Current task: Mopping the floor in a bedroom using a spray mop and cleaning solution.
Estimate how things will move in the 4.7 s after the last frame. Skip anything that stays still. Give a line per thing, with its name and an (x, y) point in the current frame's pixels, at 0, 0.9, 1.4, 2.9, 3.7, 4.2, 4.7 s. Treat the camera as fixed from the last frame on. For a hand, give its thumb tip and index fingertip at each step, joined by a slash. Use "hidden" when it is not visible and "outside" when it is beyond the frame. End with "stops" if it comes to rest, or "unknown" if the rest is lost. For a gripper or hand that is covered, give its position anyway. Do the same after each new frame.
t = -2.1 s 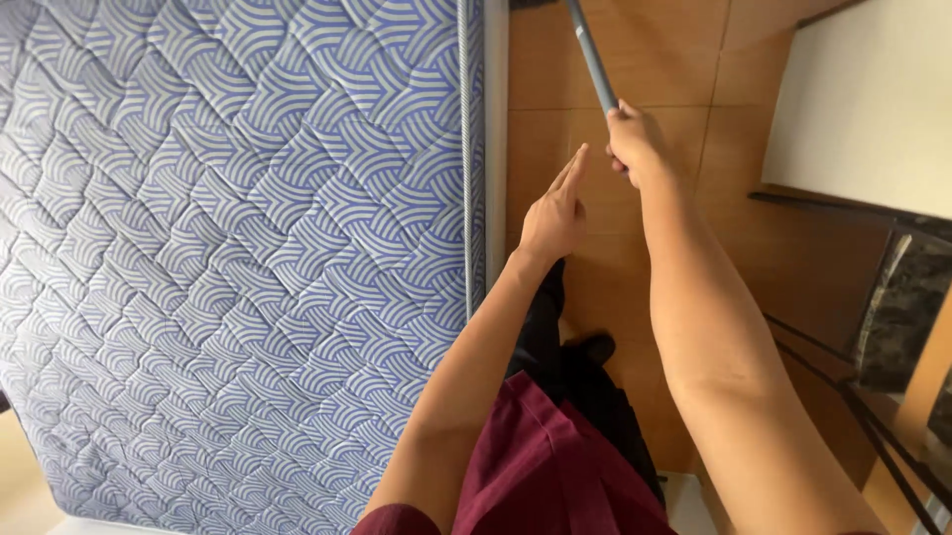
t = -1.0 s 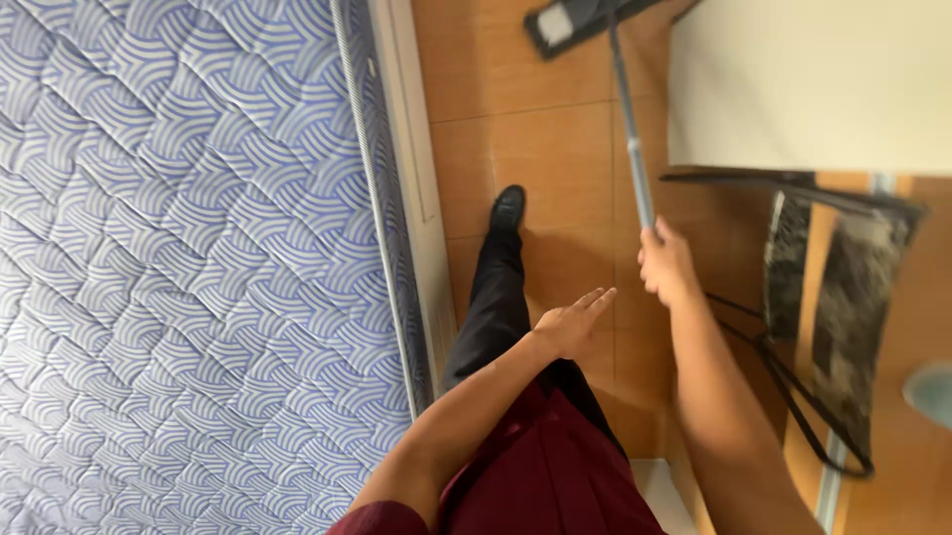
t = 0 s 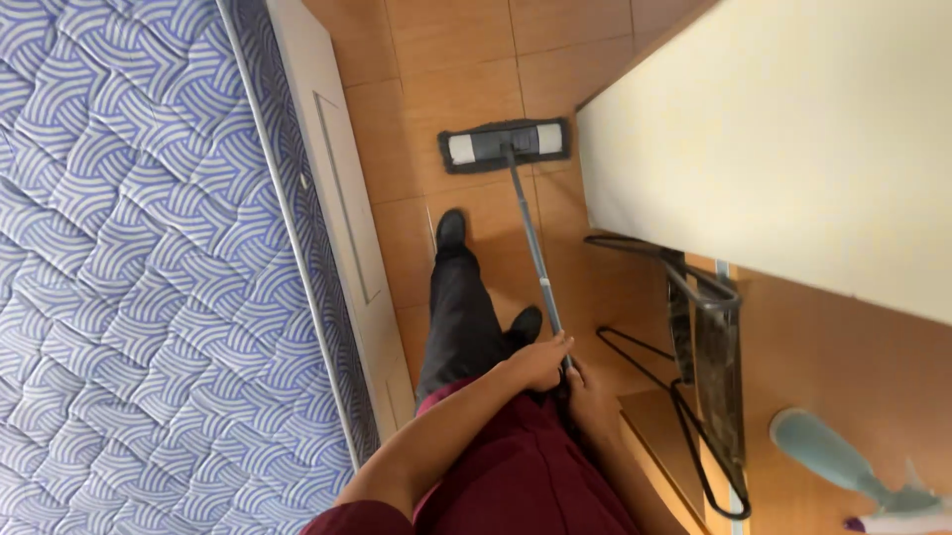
flat mop with grey handle: (525, 211) (546, 42) outside (515, 238) (381, 66) (439, 314) (434, 338)
left hand: (554, 367)/(569, 334) (535, 189)/(581, 170) (518, 112)/(540, 73) (545, 380)/(580, 355) (395, 201)/(388, 164) (495, 443)/(511, 397) (480, 457)/(491, 414)
right hand: (571, 365)/(568, 350) (588, 203)/(590, 198) (570, 11)/(573, 12) (580, 395)/(578, 372) (418, 146)/(420, 147) (515, 450)/(513, 422) (485, 454)/(482, 435)

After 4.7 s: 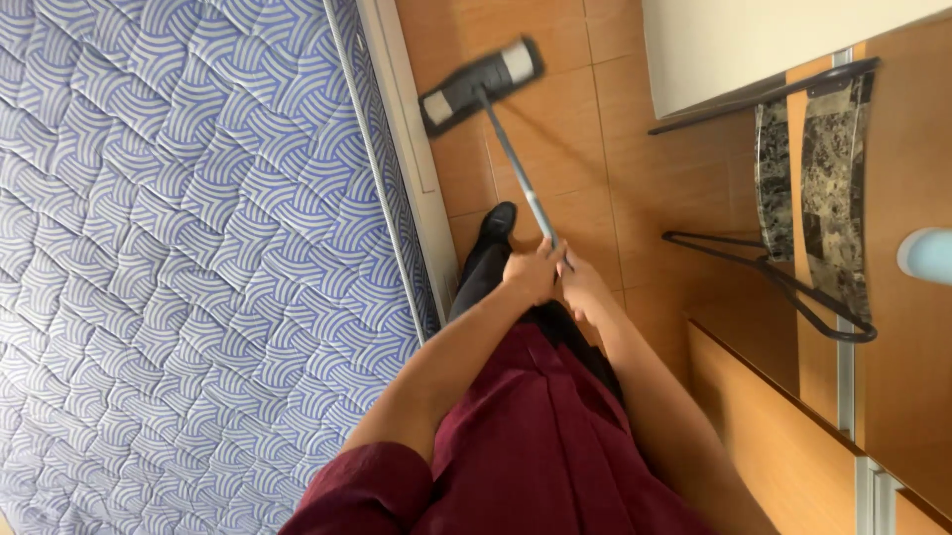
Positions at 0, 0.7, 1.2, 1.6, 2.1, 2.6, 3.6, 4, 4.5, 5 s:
flat mop with grey handle: (506, 146) (608, 128) outside outside outside outside (579, 56) (569, 215) (518, 226) (544, 269)
left hand: (554, 282)/(565, 240) (607, 307)/(651, 279) (620, 151)/(644, 104) (650, 73)/(684, 39) outside outside (597, 210)/(626, 161) (594, 358)/(641, 328) (549, 336)/(553, 308) (576, 355)/(567, 340)
right hand: (564, 262)/(558, 252) (661, 262)/(660, 250) (667, 135)/(662, 130) (688, 43)/(672, 47) outside outside (636, 199)/(630, 197) (638, 354)/(630, 341) (551, 330)/(544, 333) (892, 327)/(942, 328)

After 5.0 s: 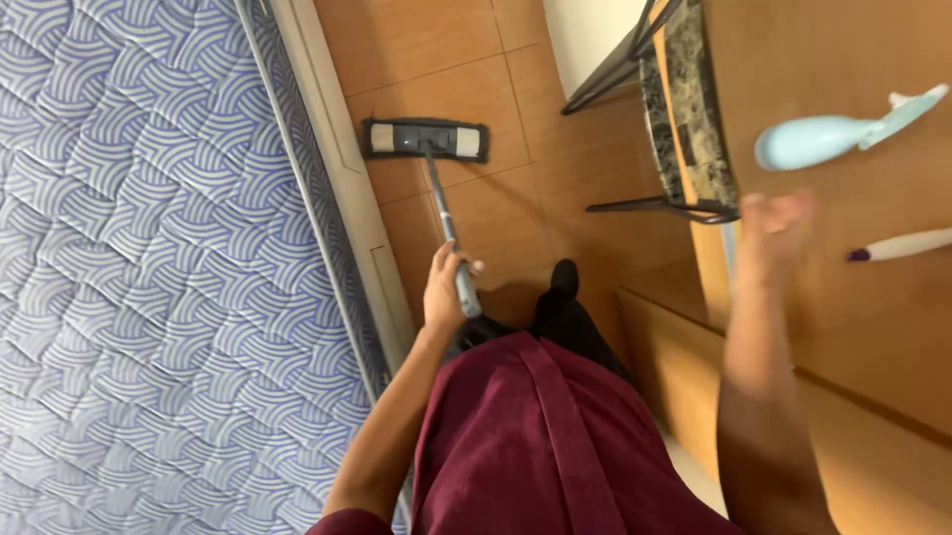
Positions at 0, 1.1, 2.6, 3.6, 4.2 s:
flat mop with grey handle: (437, 187) (474, 299) (499, 297) (567, 245) (564, 215)
light blue spray bottle: (833, 137) (637, 274) (640, 285) (875, 116) (849, 145)
left hand: (478, 274)/(468, 260) (482, 401)/(476, 394) (540, 350)/(531, 356) (606, 294)/(594, 301) (615, 287)/(604, 273)
right hand: (745, 200)/(785, 195) (608, 265)/(606, 262) (615, 271)/(611, 263) (936, 101)/outside (704, 265)/(684, 282)

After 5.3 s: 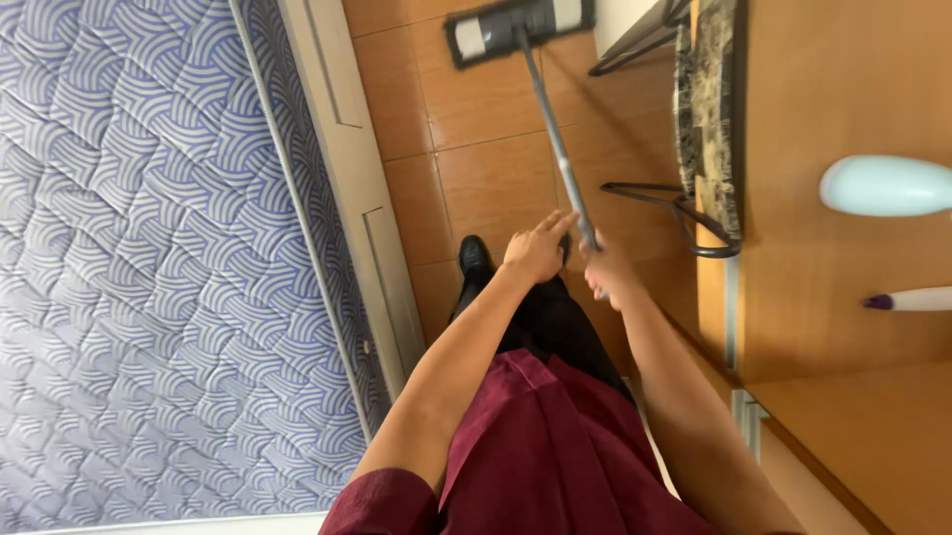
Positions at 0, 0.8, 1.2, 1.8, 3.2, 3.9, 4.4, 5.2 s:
flat mop with grey handle: (543, 101) outside outside outside outside outside (424, 193) (477, 200)
left hand: (561, 252)/(579, 210) (503, 132)/(521, 90) outside outside outside outside outside outside/(440, 22)
right hand: (584, 245)/(580, 247) (545, 54)/(543, 59) outside outside outside outside (396, 104)/(399, 116) (445, 72)/(441, 99)

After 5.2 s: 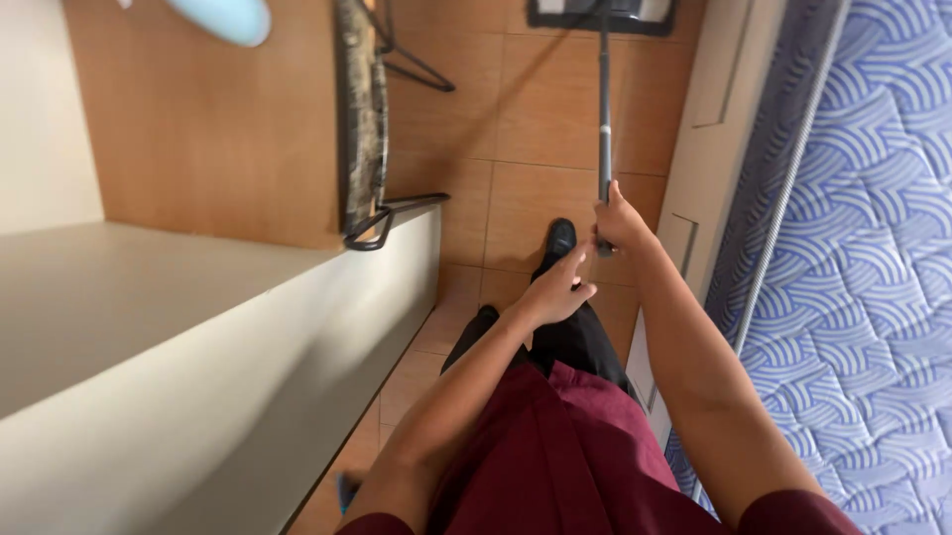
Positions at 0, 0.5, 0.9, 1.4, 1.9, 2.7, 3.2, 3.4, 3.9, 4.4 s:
flat mop with grey handle: (604, 82) (495, 181) (478, 227) (477, 238) (523, 362) (544, 467) (551, 467) (553, 460) (539, 482) (533, 506)
light blue spray bottle: (223, 15) (223, 15) (204, 18) (426, 295) (544, 507) (630, 526) (629, 530) outside outside (625, 507)
left hand: (587, 290)/(590, 243) (493, 320)/(490, 288) (491, 339)/(486, 307) (459, 360)/(491, 365) (527, 448)/(538, 453) outside outside outside outside outside
right hand: (594, 213)/(604, 194) (391, 143)/(387, 133) (165, 32)/outside (398, 347)/(419, 330) outside outside/(626, 529) outside/(626, 531) outside outside (607, 512)/(616, 499)

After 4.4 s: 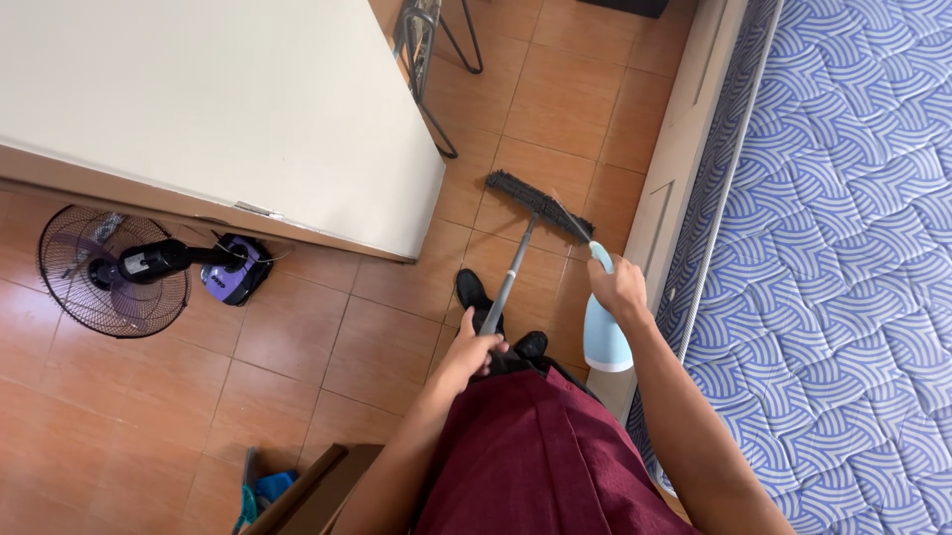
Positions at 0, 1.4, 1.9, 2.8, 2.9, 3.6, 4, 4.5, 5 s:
flat mop with grey handle: (525, 242) (486, 140) (521, 182) (468, 188) (471, 209) (506, 145) (531, 108) (541, 101) (558, 84)
light blue spray bottle: (604, 320) outside outside stops
left hand: (498, 339)/(487, 313) (471, 212)/(473, 221) (523, 306)/(527, 306) (489, 372)/(497, 355) (493, 369)/(498, 353) (557, 203)/(565, 227) (571, 193)/(573, 210) (570, 205)/(561, 213) (578, 192)/(575, 195)
right hand: (594, 263)/(601, 270) outside (517, 283)/(525, 269) (495, 279)/(506, 264) (508, 309)/(518, 289) (578, 210)/(584, 201) (587, 171)/(592, 173) (582, 164)/(587, 163) (592, 164)/(583, 170)

